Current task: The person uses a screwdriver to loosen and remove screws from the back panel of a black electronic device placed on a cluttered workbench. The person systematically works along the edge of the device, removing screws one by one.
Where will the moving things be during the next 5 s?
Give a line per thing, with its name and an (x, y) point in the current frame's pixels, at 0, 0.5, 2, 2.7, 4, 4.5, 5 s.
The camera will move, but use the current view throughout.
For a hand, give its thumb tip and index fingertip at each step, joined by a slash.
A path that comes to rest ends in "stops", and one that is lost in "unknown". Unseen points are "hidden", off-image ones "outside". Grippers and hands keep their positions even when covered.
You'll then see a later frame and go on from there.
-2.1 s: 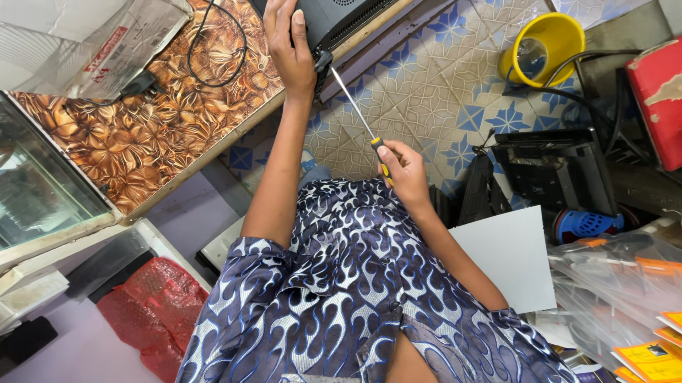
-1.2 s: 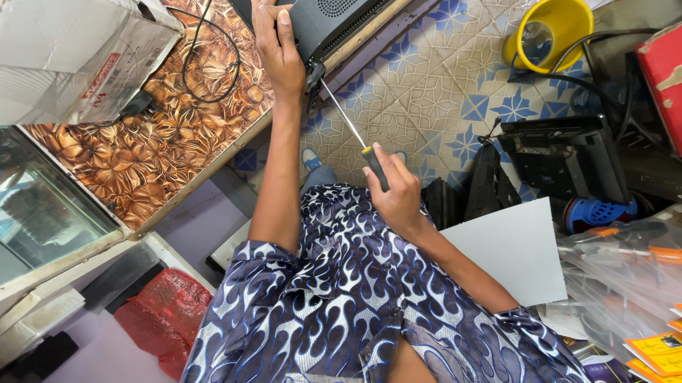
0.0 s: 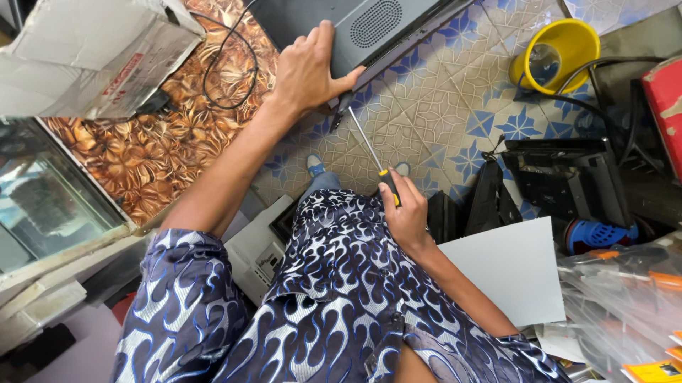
left hand: (366, 68)/(327, 41) (361, 62)/(324, 30) (351, 76)/(312, 18) (341, 82)/(314, 19) (356, 62)/(314, 31) (329, 77)/(308, 56) (339, 106)/(329, 90)
right hand: (382, 185)/(389, 168) (392, 172)/(377, 176) (377, 179)/(385, 162) (381, 177)/(391, 171) (386, 173)/(371, 182) (380, 183)/(381, 174) (378, 176)/(382, 171)

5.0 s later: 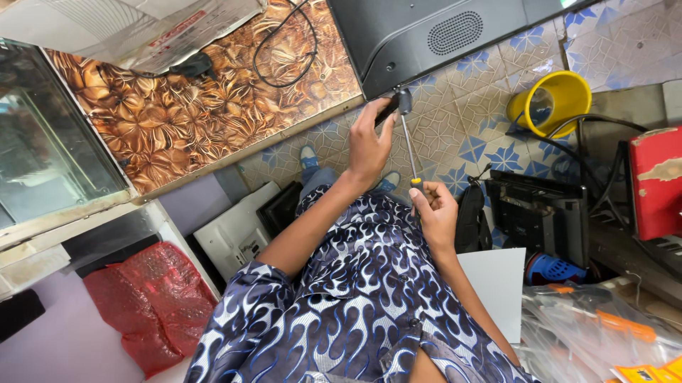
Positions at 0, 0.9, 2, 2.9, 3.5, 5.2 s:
left hand: (396, 115)/(391, 98) (403, 106)/(373, 37) (435, 77)/(418, 24) (440, 68)/(410, 32) (439, 68)/(413, 13) unknown
right hand: (414, 190)/(417, 186) (414, 188)/(414, 184) (430, 212)/(440, 187) (434, 202)/(428, 183) (429, 198)/(437, 186) (410, 198)/(415, 194)

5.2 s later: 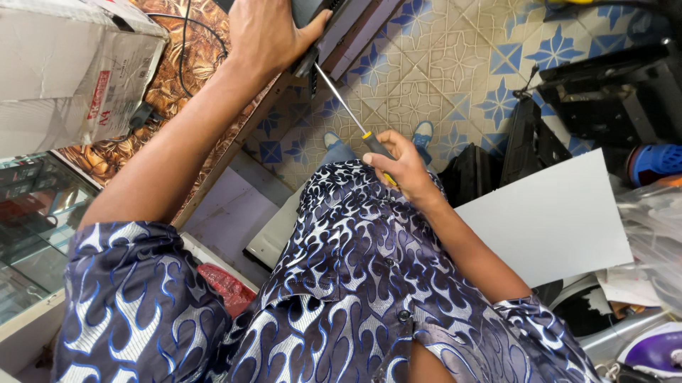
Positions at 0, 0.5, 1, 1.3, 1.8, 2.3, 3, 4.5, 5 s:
screwdriver with black and yellow handle: (359, 126) (365, 116) (365, 113) (364, 116) (367, 110) (370, 112) (371, 107) (369, 110) (376, 107)
right hand: (364, 157)/(374, 149) (378, 147)/(384, 135) (381, 144)/(386, 130) (380, 146)/(386, 133) (385, 138)/(395, 120) (384, 139)/(383, 128) (389, 139)/(398, 118) (391, 139)/(394, 118) (397, 134)/(399, 117)

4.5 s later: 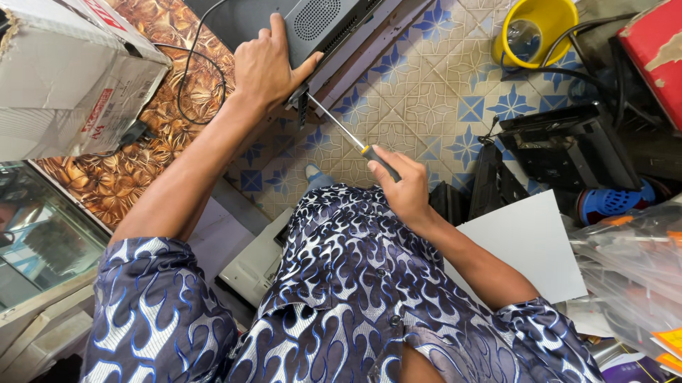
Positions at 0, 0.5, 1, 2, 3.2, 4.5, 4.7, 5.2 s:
left hand: (323, 52)/(275, 22) (323, 52)/(277, 19) (322, 52)/(280, 34) (307, 103)/(261, 60) (305, 99)/(255, 52) (316, 66)/(270, 37) (314, 64)/(273, 41) (314, 63)/(272, 36)
right hand: (371, 164)/(374, 146) (377, 161)/(378, 148) (370, 168)/(374, 149) (363, 175)/(366, 164) (357, 165)/(361, 159) (362, 169)/(366, 148) (362, 166)/(368, 149) (374, 157)/(361, 165)

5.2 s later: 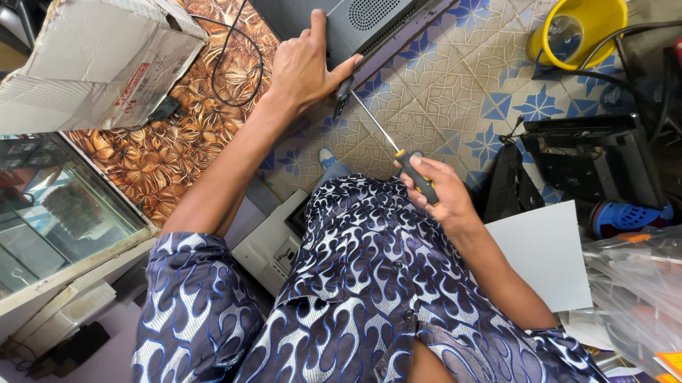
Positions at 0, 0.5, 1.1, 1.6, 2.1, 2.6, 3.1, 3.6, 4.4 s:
right hand: (412, 159)/(397, 165) (395, 175)/(404, 159) (403, 177)/(413, 158) (399, 170)/(392, 178) (399, 173)/(407, 158) (409, 161)/(394, 168) (398, 173)/(405, 156) (409, 164)/(404, 157) (404, 157)/(390, 167)

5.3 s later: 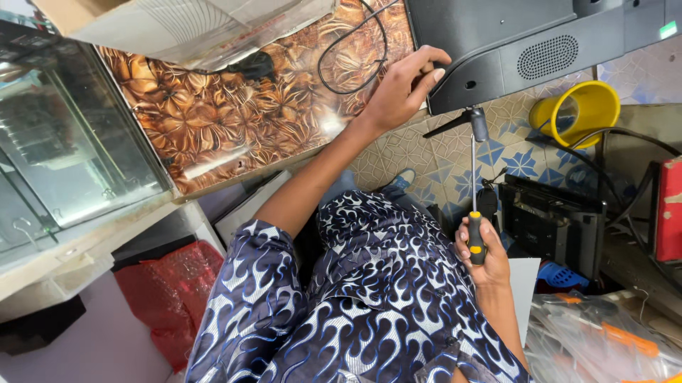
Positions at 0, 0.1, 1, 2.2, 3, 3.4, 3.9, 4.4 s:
screwdriver with black and yellow handle: (474, 199) (473, 198) (489, 189) (499, 189) (500, 190) (496, 187) (498, 188) (489, 188)
left hand: (440, 72)/(449, 66) (442, 73)/(449, 66) (478, 115)/(483, 55) (499, 131)/(498, 62) (492, 122)/(502, 65) (515, 104)/(486, 58) (516, 96)/(490, 51) (518, 95)/(488, 52)
right hand: (483, 226)/(465, 221) (482, 223)/(464, 220) (491, 223)/(493, 210) (497, 219)/(514, 206) (497, 221)/(513, 207) (496, 216)/(502, 201) (493, 217)/(511, 206) (495, 213)/(489, 202)

